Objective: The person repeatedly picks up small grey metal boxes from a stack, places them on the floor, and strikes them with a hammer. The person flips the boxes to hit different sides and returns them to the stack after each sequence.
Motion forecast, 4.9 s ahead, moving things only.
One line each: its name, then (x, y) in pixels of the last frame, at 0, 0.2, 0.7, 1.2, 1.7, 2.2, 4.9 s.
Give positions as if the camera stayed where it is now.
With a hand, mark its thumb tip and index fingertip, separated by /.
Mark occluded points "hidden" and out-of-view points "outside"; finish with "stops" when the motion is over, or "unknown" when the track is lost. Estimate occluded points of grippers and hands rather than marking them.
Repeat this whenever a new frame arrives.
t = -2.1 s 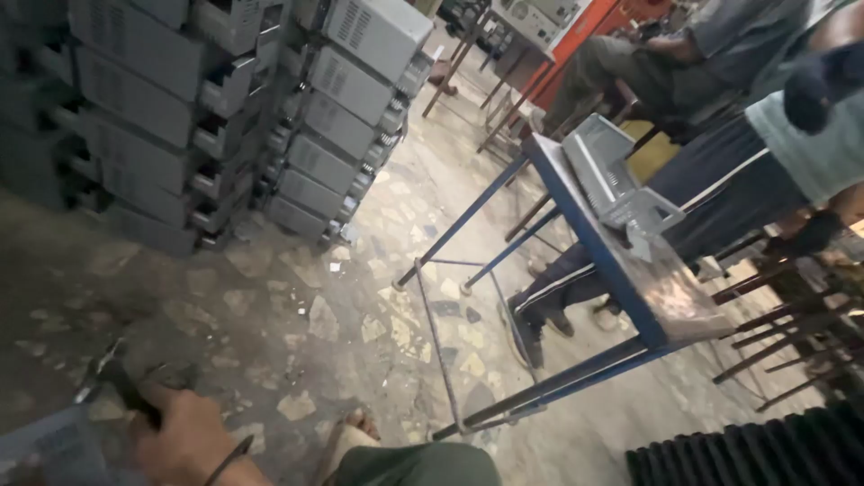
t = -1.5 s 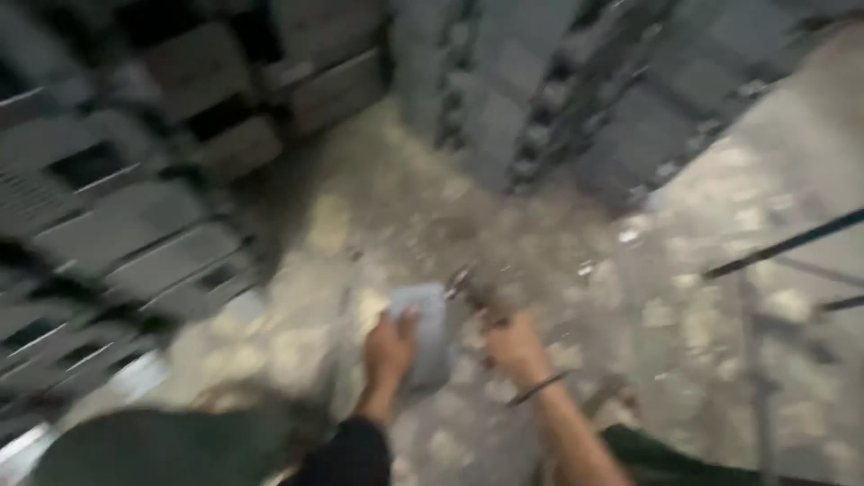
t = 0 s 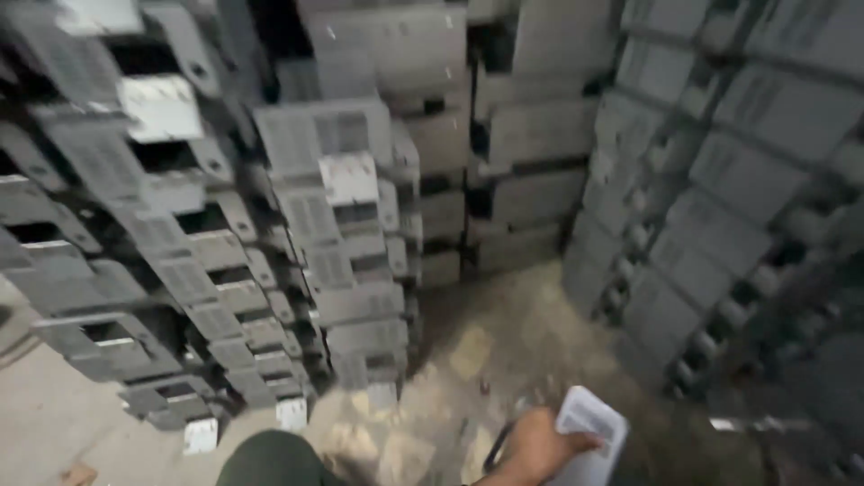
hammer with dark handle: (737, 446) (721, 404) (674, 274) (609, 96) (530, 17) (509, 37) hidden
grey vented metal box: (586, 439) (644, 322) outside (451, 22) (380, 12) (397, 45) hidden
left hand: (594, 444)/(567, 439) (641, 388)/(596, 335) outside outside/(350, 0) outside (319, 27)/(315, 20) outside

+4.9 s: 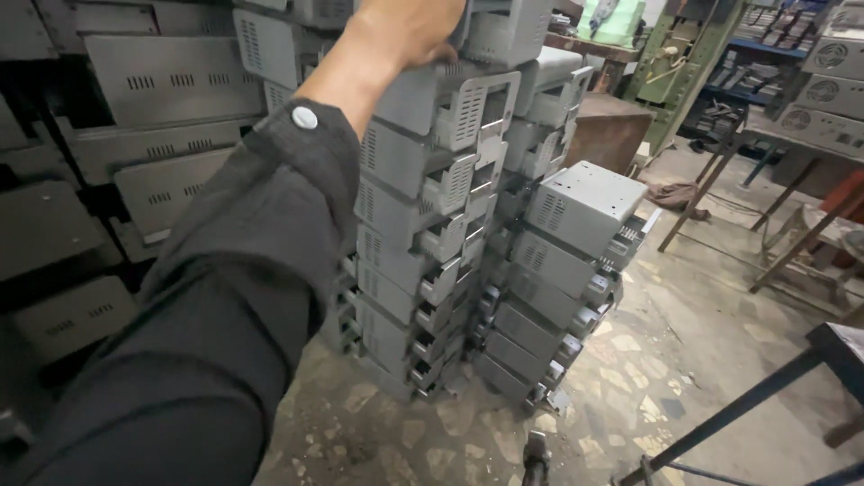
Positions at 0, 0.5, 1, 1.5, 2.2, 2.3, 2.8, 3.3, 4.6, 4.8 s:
grey vented metal box: (493, 30) (434, 127) (355, 257) outside outside outside outside outside outside outside

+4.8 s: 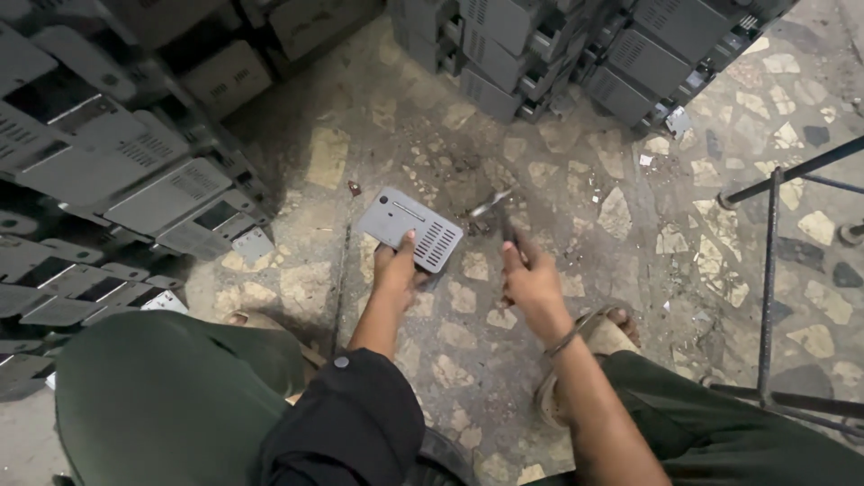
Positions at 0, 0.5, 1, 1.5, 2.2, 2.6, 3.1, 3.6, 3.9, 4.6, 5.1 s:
hammer with dark handle: (508, 236) (500, 240) (525, 211) (543, 223) (501, 218) (505, 240) (508, 232) (510, 225) (502, 254) (483, 253) (476, 266)
grey vented metal box: (410, 232) (420, 237) (443, 251) (442, 252) (442, 251) (440, 246) (442, 246) (444, 246) (440, 245) (423, 301) (443, 299)
left hand: (409, 231)/(409, 237) (424, 238)/(415, 243) (431, 250)/(418, 253) (430, 250)/(419, 254) (432, 247)/(419, 248) (429, 245)/(419, 246) (432, 246)/(420, 248) (437, 242)/(426, 249) (413, 304)/(410, 286) (423, 241)/(423, 237) (404, 222)/(413, 241)
right hand: (507, 245)/(510, 238) (500, 246)/(503, 239) (526, 225)/(527, 220) (536, 229)/(526, 239) (501, 236)/(506, 228) (508, 245)/(497, 253) (504, 240)/(501, 243) (510, 234)/(514, 230) (500, 259)/(498, 263) (487, 261)/(482, 263) (462, 284)/(480, 285)

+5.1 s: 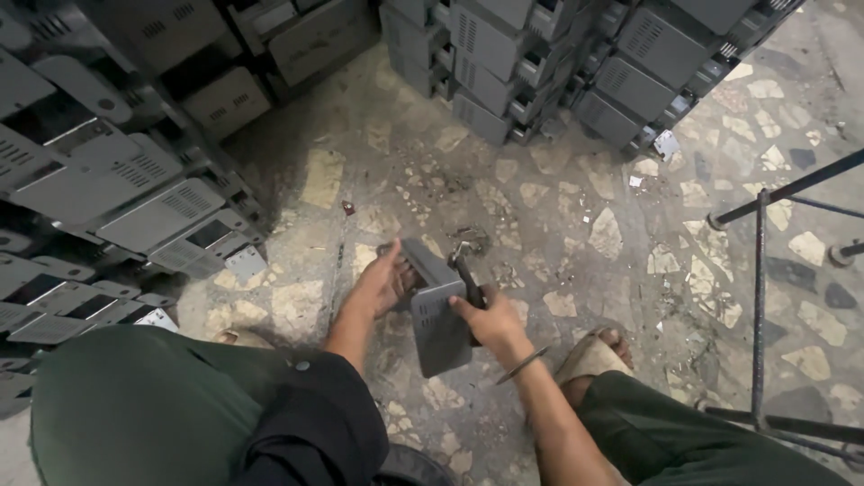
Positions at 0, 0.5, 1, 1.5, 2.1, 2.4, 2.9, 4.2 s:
hammer with dark handle: (470, 281) (481, 257) (490, 239) (480, 275) (502, 282) (475, 284) (479, 280) (471, 291)
grey vented metal box: (437, 313) (438, 270) (402, 250) (398, 252) (396, 253) (389, 252) stops
left hand: (400, 237)/(409, 256) (415, 257)/(416, 255) (382, 238)/(384, 253) (403, 246)/(383, 264) (398, 246)/(380, 265) (389, 247)/(376, 266) stops
right hand: (456, 298)/(474, 299) (473, 268)/(483, 277) (490, 253)/(488, 256) (481, 288)/(488, 281) (487, 297)/(491, 286) (469, 299)/(483, 281) (474, 294)/(473, 286) (471, 306)/(478, 286)

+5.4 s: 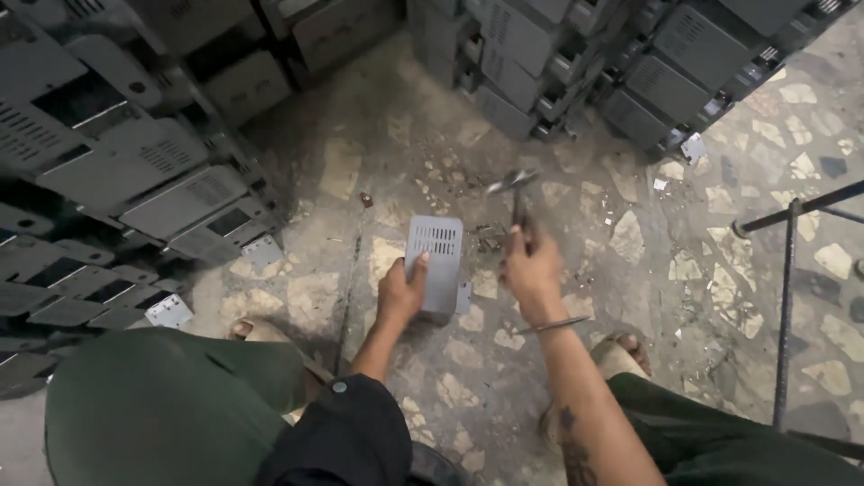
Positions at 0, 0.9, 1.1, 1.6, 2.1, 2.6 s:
hammer with dark handle: (520, 216) (501, 241) (516, 228) (502, 214) (474, 236) (498, 237)
right hand: (514, 231)/(515, 220) (500, 243)/(505, 234) (512, 240)/(520, 228) (491, 251)/(510, 211) (476, 273)/(485, 233) (502, 245)/(508, 227)

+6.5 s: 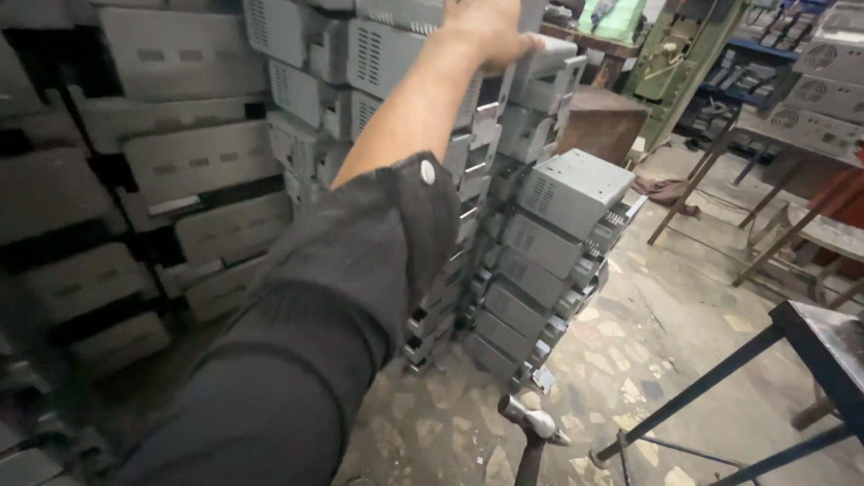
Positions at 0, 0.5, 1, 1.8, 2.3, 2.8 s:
grey vented metal box: (445, 16) (391, 73) (287, 181) outside outside outside

